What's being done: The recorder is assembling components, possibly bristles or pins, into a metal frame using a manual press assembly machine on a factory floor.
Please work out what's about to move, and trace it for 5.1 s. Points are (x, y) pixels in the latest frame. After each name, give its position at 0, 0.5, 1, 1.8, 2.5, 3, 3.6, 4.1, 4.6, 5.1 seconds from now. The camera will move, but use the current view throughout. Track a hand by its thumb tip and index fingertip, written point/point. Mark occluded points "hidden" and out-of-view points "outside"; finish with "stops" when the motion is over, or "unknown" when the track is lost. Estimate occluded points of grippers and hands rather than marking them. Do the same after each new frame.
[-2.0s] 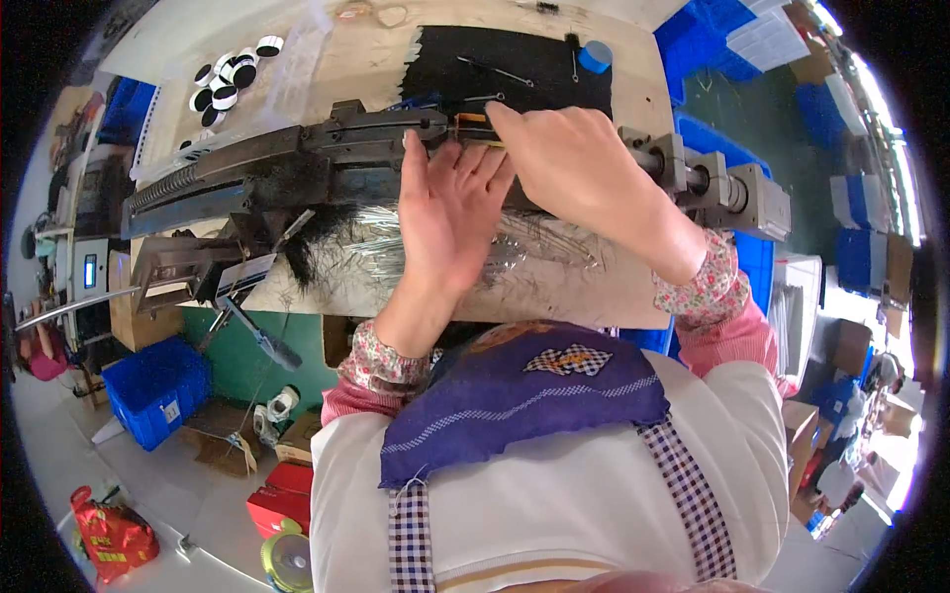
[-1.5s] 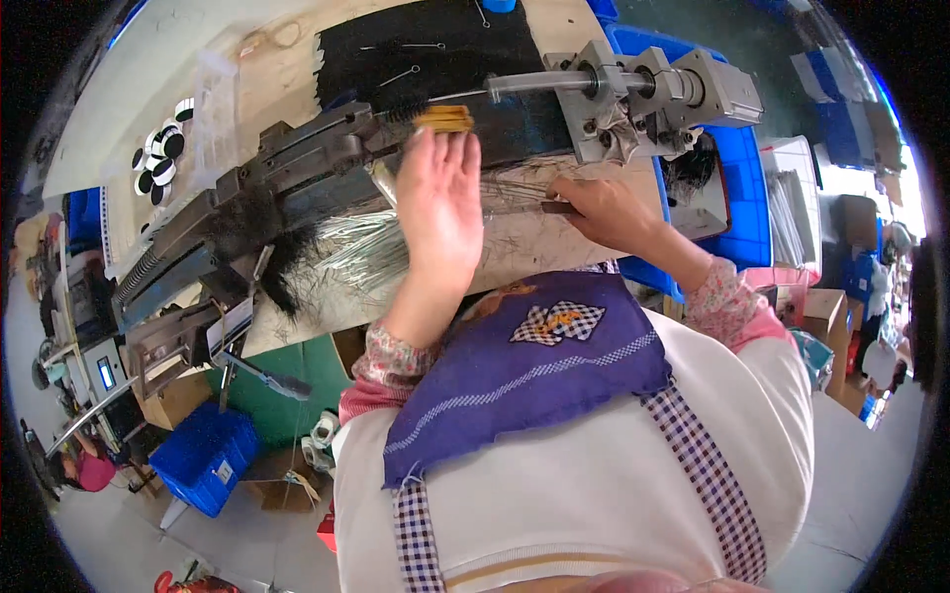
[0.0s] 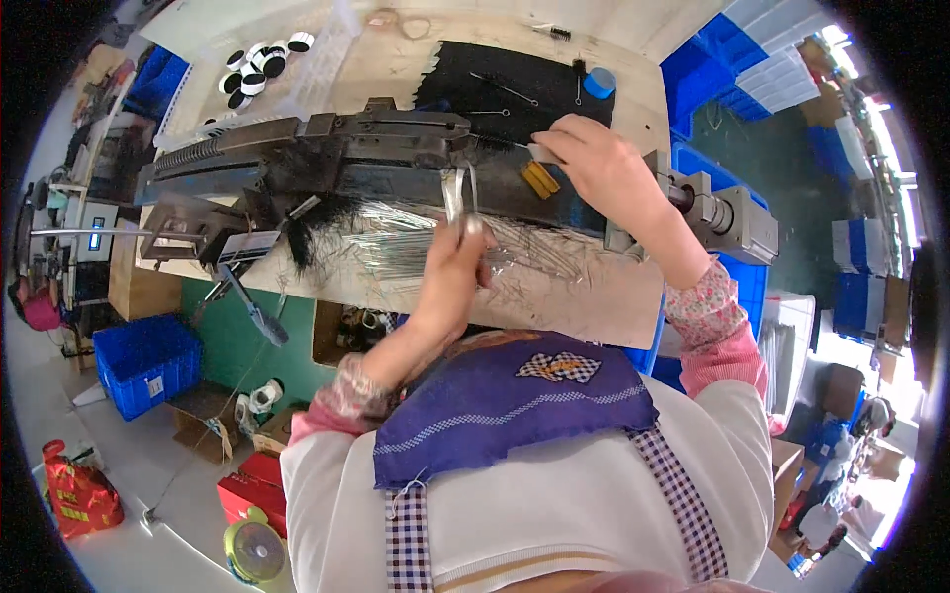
yellow bristle holder: (540, 179) (540, 179) (540, 179) (540, 179) (565, 240) (606, 151) (504, 141) (485, 140) (479, 133) (479, 134)
flat metal comb: (543, 151) (535, 148) (531, 147) (465, 134) (578, 229) (557, 172) (525, 104) (486, 124) (488, 128) (511, 91)
silver clamp lever: (453, 196) (352, 189) (352, 189) (432, 198) (451, 201) stops
twisted-wire brush with black bristles: (490, 142) (491, 118) (505, 87) stops
tuft of black bristles: hidden hidden hidden hidden (310, 226) (395, 180) (500, 139) (490, 137) (479, 136) (480, 135)
left hand: (477, 222)/(488, 242) (329, 249)/(351, 234) (497, 157)/(494, 160) (457, 216)/(444, 206) (335, 215)/(348, 210) (497, 143)/(509, 165) (476, 131)/(533, 145) (425, 141)/(500, 133) (423, 136)/(491, 132) (411, 137)/(482, 140)
right hand: (561, 158)/(545, 137) (559, 159)/(554, 146) (537, 156)/(539, 138) (481, 145)/(472, 131) (565, 220)/(586, 215) (623, 152)/(620, 133) (514, 129)/(500, 126) (516, 134)/(498, 114) (513, 133)/(504, 125) (530, 114)/(520, 87)

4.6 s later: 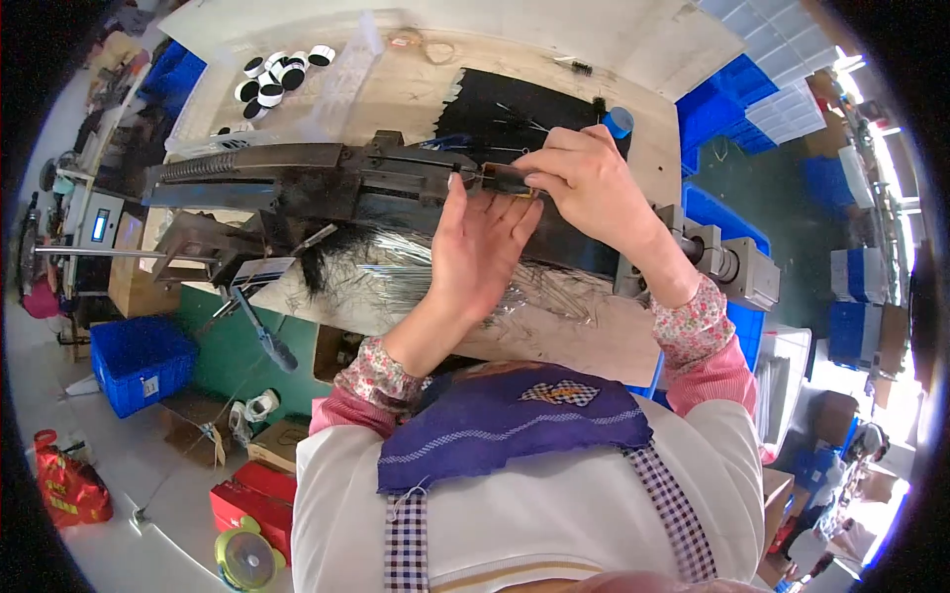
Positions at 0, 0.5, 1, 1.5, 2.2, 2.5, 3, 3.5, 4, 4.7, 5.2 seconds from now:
yellow bristle holder: (506, 181) (506, 182) (508, 189) (548, 251) (548, 251) (548, 251) (548, 251) (548, 251) (548, 251) (548, 251) (565, 271)
flat metal comb: (512, 172) (541, 141) (567, 253) (577, 314) (663, 276) (624, 226) (552, 204) (570, 150) (501, 176) (500, 216) (516, 196)
silver clamp lever: (480, 255) (480, 255) (480, 255) (480, 255) (480, 255) (480, 255) (438, 218) (371, 229) (371, 229) (450, 253) (460, 251)
looped wire brush stem: (529, 187) (529, 187) (529, 187) (529, 187) (529, 187) (529, 187) (516, 190) (532, 133) (527, 124) stops
looped wire brush stem: hidden hidden hidden hidden hidden hidden hidden (569, 212) hidden hidden (526, 190)
tuft of black bristles: (505, 182) (506, 181) (505, 184) (520, 187) (520, 187) (520, 187) (507, 187) (522, 126) hidden hidden hidden
left hand: (449, 176)/(514, 175) (436, 176)/(505, 184) (461, 168)/(504, 179) (500, 299)/(522, 258) (403, 310)/(344, 261) (436, 286)/(443, 287) (406, 228)/(445, 231) (570, 228)/(566, 237) (441, 233)/(447, 215) (439, 261)/(437, 267) (319, 251)/(337, 255)
right hand: (536, 179)/(528, 171) (557, 166)/(549, 138) (540, 204)/(531, 168) (580, 328)/(586, 313) (635, 261)/(641, 253) (598, 225)/(601, 203) (576, 211)/(562, 197) (573, 157)/(576, 140) (498, 184)/(492, 164) (514, 216)/(507, 200) (566, 255)/(585, 245)

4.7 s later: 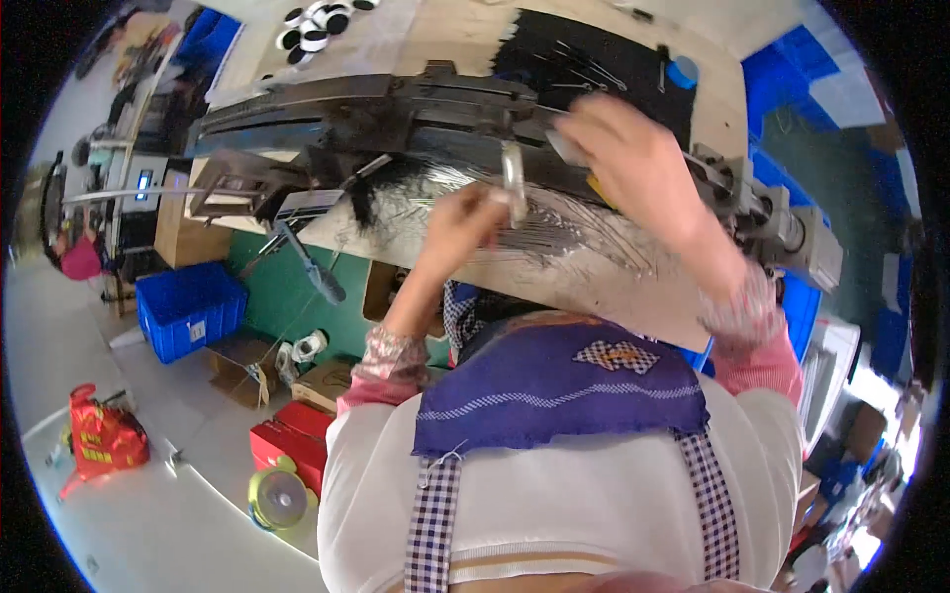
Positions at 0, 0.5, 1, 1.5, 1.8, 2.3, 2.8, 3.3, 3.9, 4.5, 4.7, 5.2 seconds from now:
yellow bristle holder: (598, 187) (633, 214) (737, 221) (597, 120) (592, 120) (581, 115) (577, 110) (571, 110) (589, 133) (618, 172) stops
flat metal comb: (567, 147) (584, 128) (599, 112) (613, 97) (610, 98) (605, 99) (582, 105) (594, 93) (667, 189) (708, 267) (700, 252) (670, 202)
blue-handled cutter lever: (324, 282) (324, 282) (324, 282) (324, 282) (324, 282) (324, 282) (324, 282) (324, 282) (324, 282) (272, 278) (261, 291) (326, 284)
tuft of black bristles: hidden (381, 176) (467, 139) (576, 108) (585, 120) (580, 119) (575, 114) (568, 111) (577, 116) stops
left hand: (500, 194)/(497, 201) (371, 182)/(391, 186) (608, 125)/(615, 154) (569, 114)/(591, 143) (563, 107)/(622, 123) (508, 110)/(587, 109) (511, 100)/(585, 108) (494, 106)/(559, 121) (571, 135)/(583, 134) (295, 277)/(243, 270) (279, 292)/(237, 295) (555, 239)/(562, 225)
right hand: (582, 148)/(575, 131) (633, 198)/(653, 191) (743, 199)/(748, 194) (604, 115)/(590, 105) (597, 111)/(580, 95) (632, 107)/(620, 93) (621, 118)/(611, 106) (623, 124)/(623, 89) (641, 243)/(645, 210) (685, 259)/(696, 247) (726, 234)/(728, 228) (642, 194)/(639, 177)

